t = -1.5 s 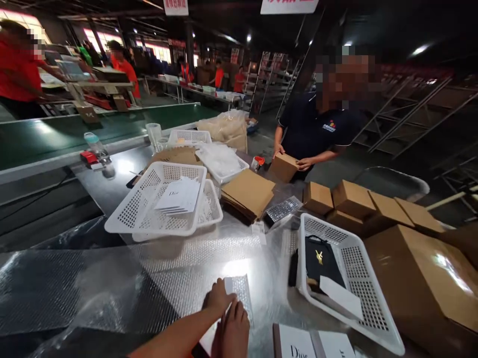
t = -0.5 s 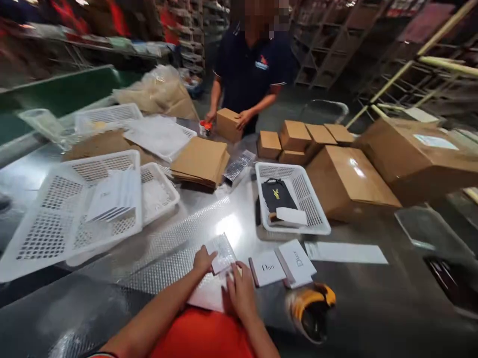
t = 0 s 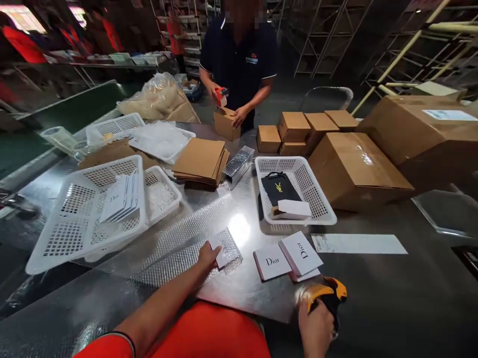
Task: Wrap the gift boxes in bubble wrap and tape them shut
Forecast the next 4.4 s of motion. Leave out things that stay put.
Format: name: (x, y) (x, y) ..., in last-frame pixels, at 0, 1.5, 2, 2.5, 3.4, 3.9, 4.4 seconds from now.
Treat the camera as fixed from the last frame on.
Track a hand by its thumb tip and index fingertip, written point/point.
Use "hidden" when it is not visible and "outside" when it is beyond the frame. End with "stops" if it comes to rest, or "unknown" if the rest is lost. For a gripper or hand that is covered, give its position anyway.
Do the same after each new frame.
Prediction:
yellow tape dispenser: (323, 298) hidden hidden (335, 293) stops
black utility knife: (260, 207) (250, 206) (250, 212) (246, 255) (186, 262) (200, 292) hidden
long bubble wrap sheet: (146, 278) (134, 294) (105, 299) (90, 309) (80, 311) (79, 312) (81, 315)
left hand: (218, 247)/(214, 246) (221, 249)/(218, 246) (220, 247)/(216, 246) (219, 247)/(216, 249) (179, 276)/(186, 255) (180, 275)/(186, 253) (175, 275)/(176, 261)
right hand: (309, 297)/(318, 299) (252, 222)/(254, 220) (248, 223)/(252, 221) (241, 265)/(246, 270) (191, 272)/(196, 266) (203, 313)/(208, 302) unknown

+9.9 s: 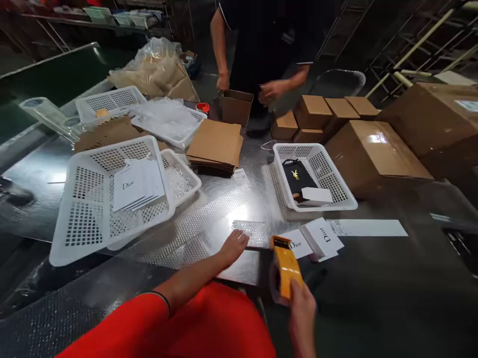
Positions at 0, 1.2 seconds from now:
white Dior gift box: (252, 235) (253, 219)
left hand: (244, 242)/(249, 239) (246, 216)/(246, 207)

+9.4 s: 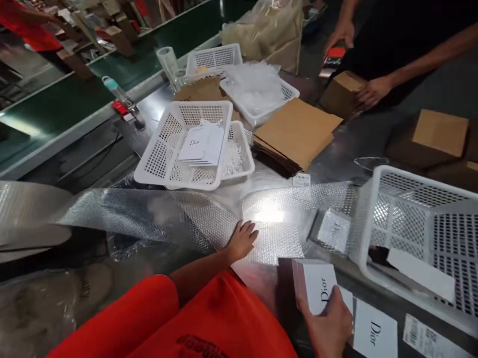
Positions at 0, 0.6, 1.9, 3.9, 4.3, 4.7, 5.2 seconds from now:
white Dior gift box: (314, 286) (267, 242) (259, 239) stops
black utility knife: hidden hidden hidden hidden (296, 283) (209, 220) (204, 216)
long bubble wrap sheet: (183, 219) (168, 218) (166, 217) (168, 218) (165, 214) (158, 212) (156, 212)
left hand: (253, 244)/(258, 232) (241, 249)/(248, 233) (236, 247)/(243, 232) (217, 236)/(220, 220) (199, 221)/(199, 205) stops
right hand: (299, 286)/(328, 282) (258, 248)/(282, 243) (252, 247)/(272, 241) unknown

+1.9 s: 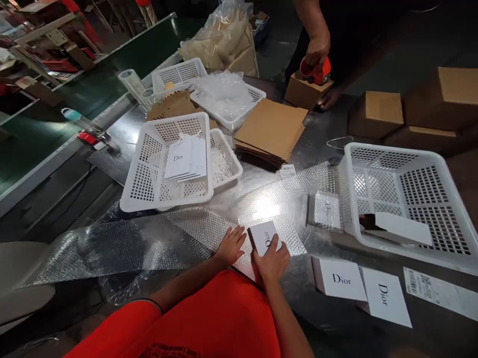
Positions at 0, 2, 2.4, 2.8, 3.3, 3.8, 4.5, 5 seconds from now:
black utility knife: hidden hidden (308, 271) (210, 233) (204, 230) (240, 224) (279, 213) (311, 297)
long bubble wrap sheet: (164, 242) (166, 241) (162, 239) (154, 238) (151, 239) (157, 238) (158, 239) (144, 239)
left hand: (243, 252)/(246, 235) (221, 247)/(221, 229) (201, 236)/(197, 220) (201, 234)/(197, 217) (201, 235)/(197, 217) (200, 236)/(197, 217) (201, 232)/(200, 217) unknown

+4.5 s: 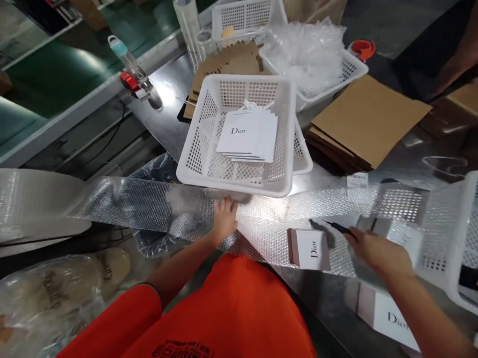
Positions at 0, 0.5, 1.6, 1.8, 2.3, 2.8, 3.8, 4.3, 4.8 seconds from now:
white Dior gift box: (310, 249) (310, 249) (309, 250) (307, 247) (310, 250) (296, 249) (279, 247) (320, 240) (321, 242)
black utility knife: (341, 229) (350, 324) hidden hidden hidden hidden hidden hidden (366, 326)
long bubble wrap sheet: (190, 211) (178, 208) (192, 215) (186, 216) (193, 217) (196, 217) (183, 213) (179, 214) (179, 206)
right hand: (347, 235)/(351, 235) (346, 330)/(350, 326) (345, 256)/(343, 260) (328, 261)/(320, 257) (351, 264)/(344, 268) (357, 260)/(353, 268) (283, 263)/(282, 251) (313, 259)/(309, 243) (366, 327)/(367, 318)

